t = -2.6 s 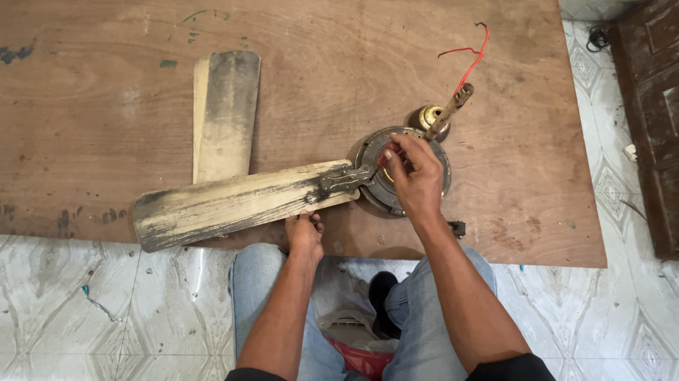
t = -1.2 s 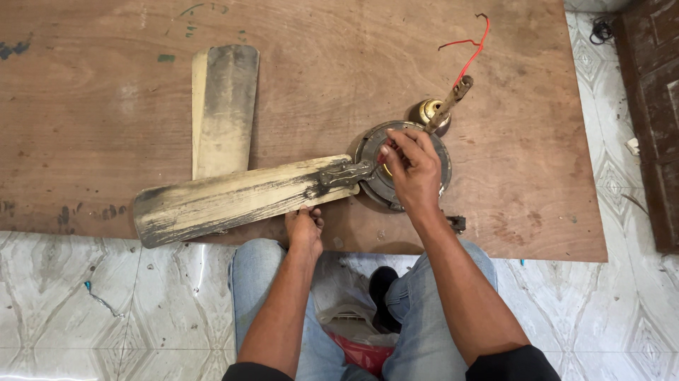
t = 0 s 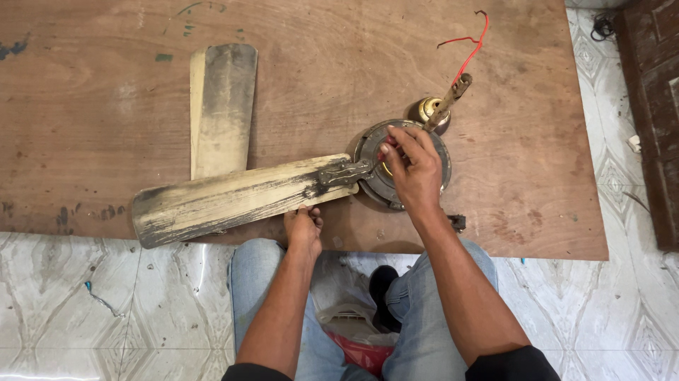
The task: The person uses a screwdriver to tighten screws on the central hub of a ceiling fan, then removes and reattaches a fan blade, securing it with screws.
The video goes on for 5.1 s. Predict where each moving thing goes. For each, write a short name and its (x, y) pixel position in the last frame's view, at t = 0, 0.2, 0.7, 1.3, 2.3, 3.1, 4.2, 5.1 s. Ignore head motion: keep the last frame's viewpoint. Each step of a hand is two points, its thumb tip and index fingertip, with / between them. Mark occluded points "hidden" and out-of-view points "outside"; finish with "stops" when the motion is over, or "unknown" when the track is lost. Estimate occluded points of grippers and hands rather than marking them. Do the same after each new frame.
right hand: (386, 146)/(391, 128) (388, 145)/(392, 126) (389, 144)/(390, 128) (389, 144)/(390, 128) (385, 149)/(389, 126) (389, 146)/(392, 124) (388, 146)/(396, 136) (382, 146)/(404, 152)

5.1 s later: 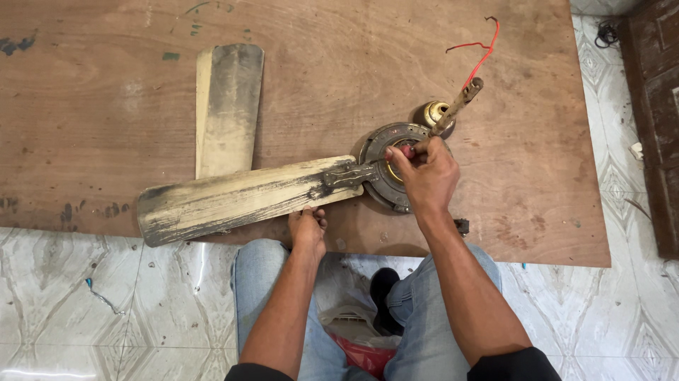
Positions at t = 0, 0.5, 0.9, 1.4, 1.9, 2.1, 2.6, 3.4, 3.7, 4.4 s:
red-handled screwdriver: (401, 152) (396, 142) (385, 133) (391, 127) (373, 127) (370, 131) (370, 131) (375, 130) (369, 133) (369, 136)
left hand: (308, 205)/(309, 202) (308, 207)/(309, 205) (309, 208)/(310, 208) (306, 212)/(308, 210) (360, 161)/(354, 140) (366, 144)/(370, 127) (368, 143)/(367, 126) (370, 145)/(368, 131) (368, 148)/(370, 132) (370, 149)/(366, 136)
right hand: (389, 147)/(412, 154) (388, 134)/(412, 141) (372, 132)/(393, 131) (381, 127)/(397, 120) (365, 131)/(378, 118) (362, 133)/(371, 119) (362, 132)/(373, 117) (363, 129)/(374, 115) (363, 126)/(373, 118) (362, 134)/(370, 120)

